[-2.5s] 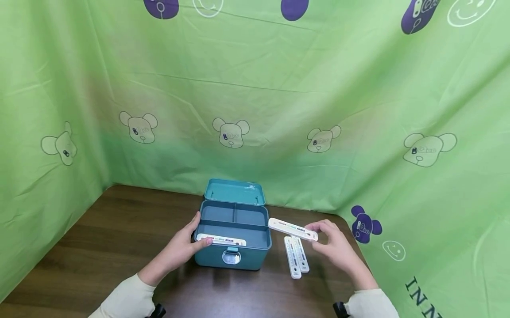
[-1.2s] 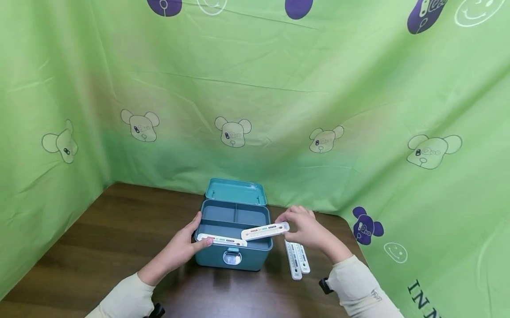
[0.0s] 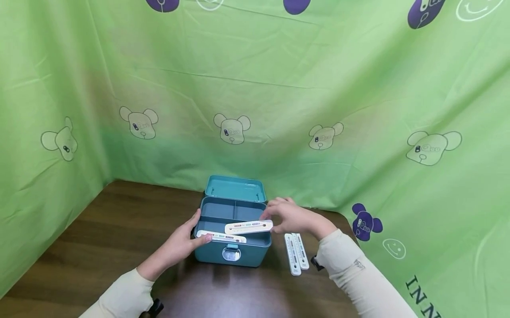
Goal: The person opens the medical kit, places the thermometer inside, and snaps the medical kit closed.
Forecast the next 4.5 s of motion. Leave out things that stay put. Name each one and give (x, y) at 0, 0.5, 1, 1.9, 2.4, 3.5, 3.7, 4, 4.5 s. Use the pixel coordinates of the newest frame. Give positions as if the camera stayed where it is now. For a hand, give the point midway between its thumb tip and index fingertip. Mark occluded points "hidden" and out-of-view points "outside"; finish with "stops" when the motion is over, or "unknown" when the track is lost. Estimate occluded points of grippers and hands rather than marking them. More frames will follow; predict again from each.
white thermometer case: (249, 227) (241, 226) (229, 227) (221, 229) stops
right hand: (279, 226) (272, 225) (260, 227) (254, 231) (254, 229) (285, 220) (300, 225) (318, 238) (322, 254)

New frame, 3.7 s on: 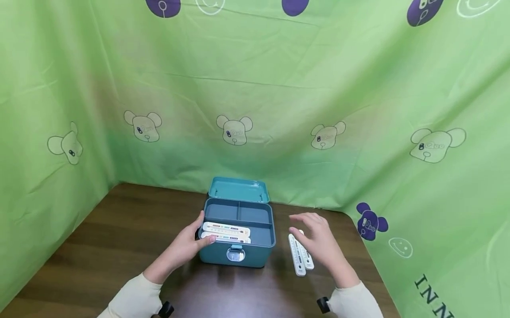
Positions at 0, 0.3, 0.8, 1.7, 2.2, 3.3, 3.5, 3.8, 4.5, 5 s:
white thermometer case: (305, 254) (305, 254) (305, 254) (305, 254) (305, 254) (306, 249) (306, 247) (311, 237) (298, 220) (295, 219)
right hand: (304, 224) (322, 237) (326, 254) (325, 273) (322, 271) (323, 266) (325, 265) (332, 252) (328, 229) (324, 228)

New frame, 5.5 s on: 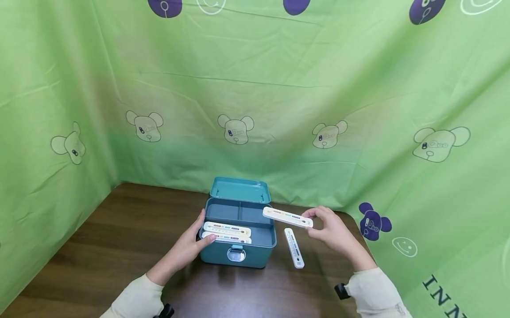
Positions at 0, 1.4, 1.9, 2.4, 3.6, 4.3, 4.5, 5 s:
white thermometer case: (288, 217) (262, 226) (254, 225) (248, 226) (228, 226) stops
right hand: (318, 224) (292, 227) (285, 226) (279, 227) (259, 230) stops

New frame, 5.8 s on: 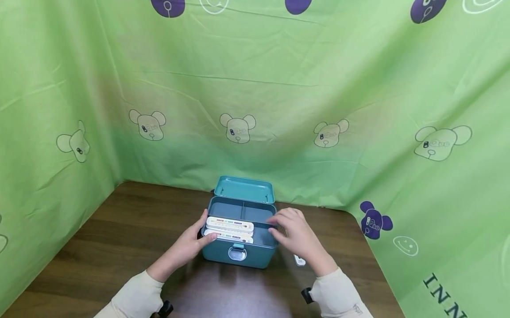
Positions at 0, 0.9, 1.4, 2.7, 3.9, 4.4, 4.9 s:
white thermometer case: (299, 260) (299, 260) (300, 248) (306, 234) (295, 230) (279, 234) (268, 234)
right hand: (281, 227) (314, 246) (313, 254) (327, 247) (322, 234) (304, 232) (294, 231)

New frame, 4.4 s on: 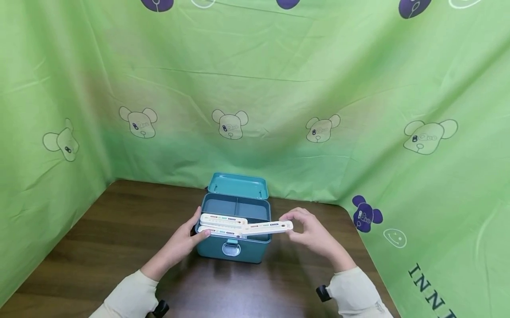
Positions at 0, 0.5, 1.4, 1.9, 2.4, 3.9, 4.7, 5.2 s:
white thermometer case: (268, 228) (258, 229) (246, 230) (238, 229) (232, 230) (221, 230) stops
right hand: (297, 227) (287, 226) (277, 229) (269, 228) (264, 229) (255, 234) (270, 215) (283, 200)

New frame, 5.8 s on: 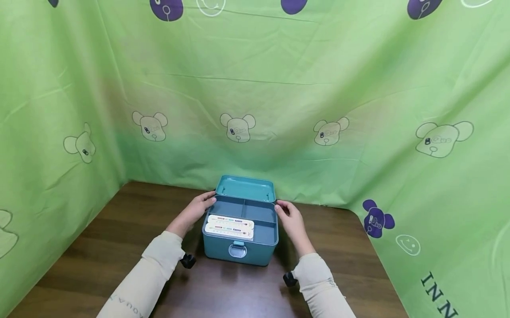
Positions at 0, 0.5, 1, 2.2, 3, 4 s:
left hand: (228, 195) (229, 194) (229, 193) (227, 191) (224, 184) (223, 189)

